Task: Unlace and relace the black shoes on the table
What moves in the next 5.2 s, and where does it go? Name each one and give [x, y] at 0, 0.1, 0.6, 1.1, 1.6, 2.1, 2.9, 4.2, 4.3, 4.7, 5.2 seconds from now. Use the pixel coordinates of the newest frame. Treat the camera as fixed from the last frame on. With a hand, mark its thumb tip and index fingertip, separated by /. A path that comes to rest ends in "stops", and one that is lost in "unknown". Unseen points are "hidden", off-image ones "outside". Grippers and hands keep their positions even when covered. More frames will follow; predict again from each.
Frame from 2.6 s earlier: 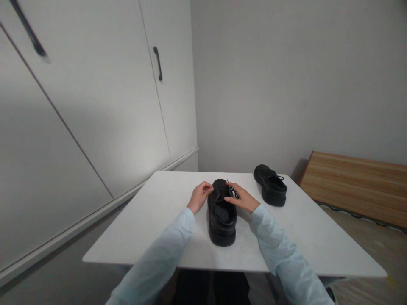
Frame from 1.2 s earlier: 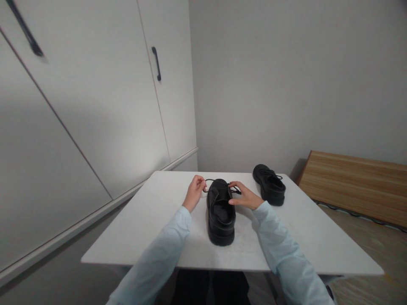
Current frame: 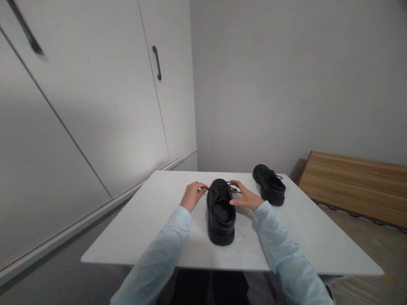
black shoelace: [209, 188] [208, 188] [204, 183] [200, 181] [196, 181] [194, 183] [206, 191] [191, 189] [191, 189] [199, 203] [196, 182]
left hand: [207, 190]/[209, 189] [205, 189]/[207, 189] [192, 181]/[193, 181] [185, 175]/[185, 175] [180, 173]/[179, 174] [179, 172]/[177, 173] [211, 191]/[208, 195] [187, 169]/[190, 177] [188, 170]/[191, 177] [211, 183]/[210, 188] [197, 186]/[198, 179]

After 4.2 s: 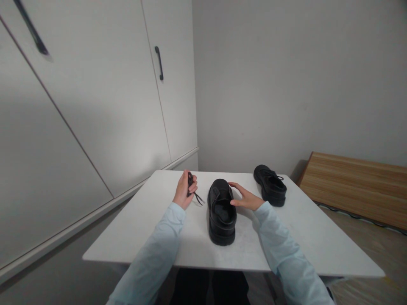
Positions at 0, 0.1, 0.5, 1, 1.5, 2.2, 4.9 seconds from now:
black shoelace: [192, 188] [192, 189] [201, 203] [197, 182] [180, 172] [173, 179] [170, 180]
left hand: [188, 169]/[191, 177] [189, 170]/[192, 176] [211, 183]/[211, 188] [198, 186]/[199, 179] [183, 174]/[187, 170] [186, 180]/[181, 173] [228, 210]/[228, 210]

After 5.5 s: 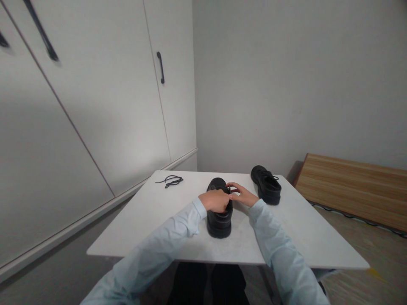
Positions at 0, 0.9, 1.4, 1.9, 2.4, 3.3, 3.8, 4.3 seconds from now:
left hand: [223, 208]/[222, 211] [223, 201]/[223, 202] [236, 214]/[224, 203] [225, 200]/[233, 205] [224, 206]/[227, 201] [222, 203]/[226, 200] [220, 226]/[226, 221] [218, 202]/[212, 202]

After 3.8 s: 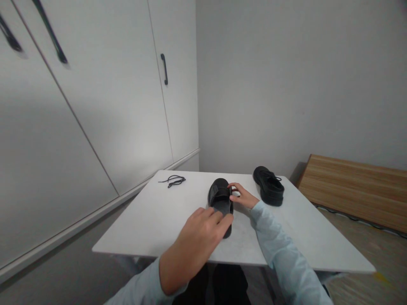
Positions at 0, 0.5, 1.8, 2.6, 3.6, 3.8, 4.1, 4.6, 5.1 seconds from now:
black leather shoe: [221, 206] [220, 210] [220, 211] [219, 219] [220, 209] stops
gray felt insole: [222, 208] [221, 211] [206, 185] [222, 198] [183, 189] [177, 188] [170, 187] stops
left hand: [223, 226]/[229, 222] [221, 202]/[215, 202] [203, 172]/[191, 170] [219, 195]/[216, 193] unknown
right hand: [229, 198]/[227, 188] [230, 198]/[228, 188] [229, 198]/[226, 186] [232, 188]/[229, 185] [229, 193]/[224, 187] stops

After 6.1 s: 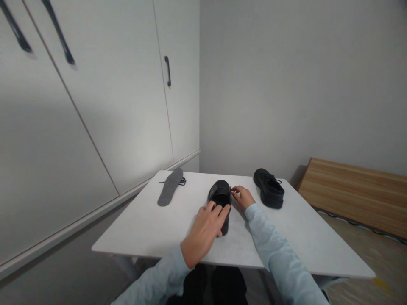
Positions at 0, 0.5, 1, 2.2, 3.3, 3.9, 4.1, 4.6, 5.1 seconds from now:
black leather shoe: [219, 205] [206, 199] [178, 183] [166, 183] stops
left hand: [219, 227]/[229, 206] [200, 215]/[212, 197] [172, 198]/[179, 181] [157, 197]/[164, 184] [211, 185]/[213, 181] [218, 202]/[221, 201] stops

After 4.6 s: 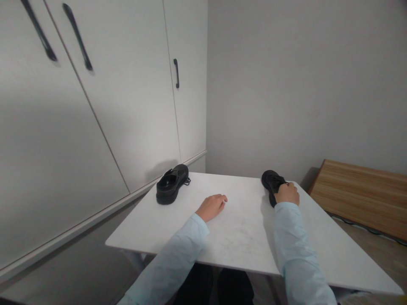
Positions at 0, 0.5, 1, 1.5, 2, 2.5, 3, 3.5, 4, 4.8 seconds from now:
black leather shoe: [276, 188] [274, 188] [252, 187] [236, 198] [231, 205] [232, 210] stops
black shoelace: [282, 180] [282, 179] [257, 176] [238, 187] [233, 196] [234, 198] [236, 196] [233, 196] [233, 195] [239, 191]
left hand: [223, 204]/[227, 203] [223, 202]/[227, 202] [220, 198]/[224, 197] [219, 193]/[222, 192] [222, 190]/[225, 188] [230, 200]/[233, 192] stops
right hand: [276, 191]/[279, 188] [274, 188]/[275, 186] [251, 185]/[251, 186] [231, 200]/[231, 204] [225, 215]/[225, 219] [235, 216]/[232, 213] [238, 188]/[235, 187] [235, 199]/[233, 197] [235, 196]/[236, 196] [247, 185]/[250, 187]

